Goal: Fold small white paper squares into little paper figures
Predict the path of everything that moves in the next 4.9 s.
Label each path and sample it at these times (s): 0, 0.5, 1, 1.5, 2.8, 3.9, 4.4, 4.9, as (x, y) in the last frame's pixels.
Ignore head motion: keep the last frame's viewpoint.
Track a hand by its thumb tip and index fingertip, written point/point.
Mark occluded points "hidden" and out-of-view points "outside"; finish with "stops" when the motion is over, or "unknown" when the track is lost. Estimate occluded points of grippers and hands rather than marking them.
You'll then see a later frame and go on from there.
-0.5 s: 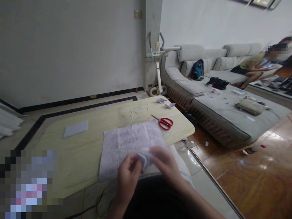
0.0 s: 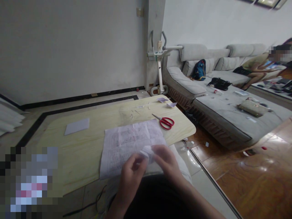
small folded white paper figure: (147, 155) (147, 155) (147, 156) (149, 155) (148, 160) (148, 161) stops
left hand: (146, 157)/(146, 159) (140, 157)/(145, 160) (147, 159)/(144, 152) (147, 159)/(149, 151) (148, 163)/(146, 152) (146, 163)/(146, 153) stops
right hand: (153, 155)/(153, 151) (152, 158)/(152, 149) (151, 154)/(152, 148) (154, 160)/(150, 148) (156, 162)/(152, 157) (153, 164)/(152, 162) (153, 164)/(152, 163) (153, 162)/(154, 164)

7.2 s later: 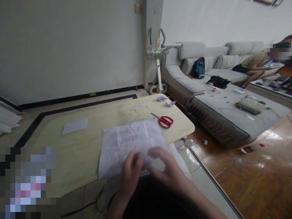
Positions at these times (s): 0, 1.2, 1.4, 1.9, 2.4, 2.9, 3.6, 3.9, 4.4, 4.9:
small folded white paper figure: (146, 161) (150, 169) (151, 169) (150, 174) (149, 173) (147, 175) (146, 176) (145, 164) (147, 170) (148, 172)
left hand: (142, 154)/(143, 156) (151, 177)/(146, 164) (152, 177)/(146, 164) (151, 187)/(143, 166) (143, 176)/(145, 167) (140, 175)/(143, 170) (141, 172)/(146, 174) (137, 163)/(142, 162) (142, 172)/(142, 181) (146, 171)/(145, 182)
right hand: (150, 167)/(147, 156) (153, 179)/(150, 165) (153, 181)/(149, 167) (156, 187)/(149, 172) (154, 180)/(147, 174) (153, 182)/(141, 177) (155, 185)/(141, 166) (150, 172)/(148, 163) (153, 170)/(147, 167) (153, 170)/(153, 176)

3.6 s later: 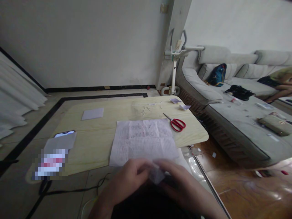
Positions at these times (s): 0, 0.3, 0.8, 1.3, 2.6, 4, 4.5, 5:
small folded white paper figure: (156, 174) (155, 162) (156, 168) (156, 170) (161, 159) (170, 152) (185, 109) (183, 111)
left hand: (151, 169)/(155, 172) (147, 159)/(151, 160) (150, 168)/(150, 177) (154, 169)/(152, 179) (157, 163)/(159, 151) (161, 151)/(162, 148) unknown
right hand: (164, 185)/(153, 163) (160, 171)/(159, 162) (162, 170)/(157, 165) (161, 169)/(160, 175) (163, 162)/(159, 152) (169, 156)/(168, 148) (181, 112)/(181, 111) (182, 115)/(184, 110)

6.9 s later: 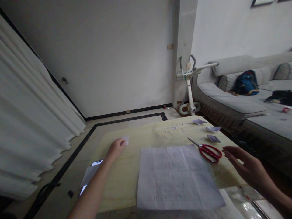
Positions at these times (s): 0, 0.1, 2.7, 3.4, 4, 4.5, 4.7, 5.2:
white paper square: (125, 141) (124, 140) (184, 190) outside (189, 208) (188, 217) (189, 216) (191, 218)
left hand: (126, 142)/(125, 139) (126, 142)/(125, 138) (181, 194)/(175, 183) (195, 212)/(197, 211) (193, 201)/(190, 199) (187, 199)/(187, 206) (186, 199)/(185, 208) (187, 200)/(185, 209)
right hand: (223, 153)/(222, 151) (222, 153)/(222, 151) (205, 187)/(206, 192) (205, 215)/(198, 215) (197, 207)/(199, 216) (195, 205)/outside (195, 203)/outside (197, 203)/outside

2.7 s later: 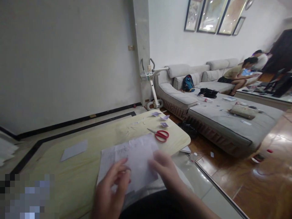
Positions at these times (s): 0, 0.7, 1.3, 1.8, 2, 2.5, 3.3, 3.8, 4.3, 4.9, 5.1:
white paper square: (139, 170) (147, 198) (142, 183) (140, 189) (141, 189) (142, 189) (144, 190) (148, 191) (150, 193) (146, 193) (147, 193)
left hand: (130, 173)/(129, 167) (142, 181)/(146, 181) (139, 174)/(141, 174) (136, 175)/(138, 181) (137, 175)/(137, 183) (137, 175)/(137, 184) (138, 176)/(139, 185) (137, 177)/(138, 189) (138, 179)/(133, 197) stops
right hand: (149, 159)/(151, 164) (148, 179)/(144, 182) (145, 177)/(147, 183) (143, 176)/(149, 186) (143, 175)/(149, 185) (144, 174)/(148, 185) (145, 173)/(148, 183) (148, 173)/(153, 185) (149, 175)/(153, 185) (147, 173)/(152, 184) (145, 175)/(153, 185)

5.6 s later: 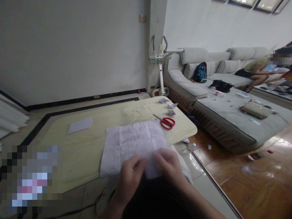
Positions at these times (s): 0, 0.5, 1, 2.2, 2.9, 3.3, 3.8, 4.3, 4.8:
white paper square: (152, 165) (152, 161) (153, 158) (149, 161) (146, 161) (147, 160) (150, 166) (153, 165) (149, 162)
left hand: (147, 157)/(141, 172) (146, 156)/(146, 165) (149, 158)/(148, 169) (143, 156)/(143, 165) (140, 157)/(143, 160) (140, 156)/(142, 158) (145, 158)/(147, 166) (147, 159)/(149, 167) (144, 157)/(145, 161)
right hand: (154, 153)/(159, 165) (155, 149)/(159, 162) (157, 147)/(157, 157) (153, 152)/(153, 161) (151, 154)/(157, 167) (151, 154)/(157, 167) (152, 154)/(152, 159) (154, 153)/(155, 159) (151, 155)/(150, 159)

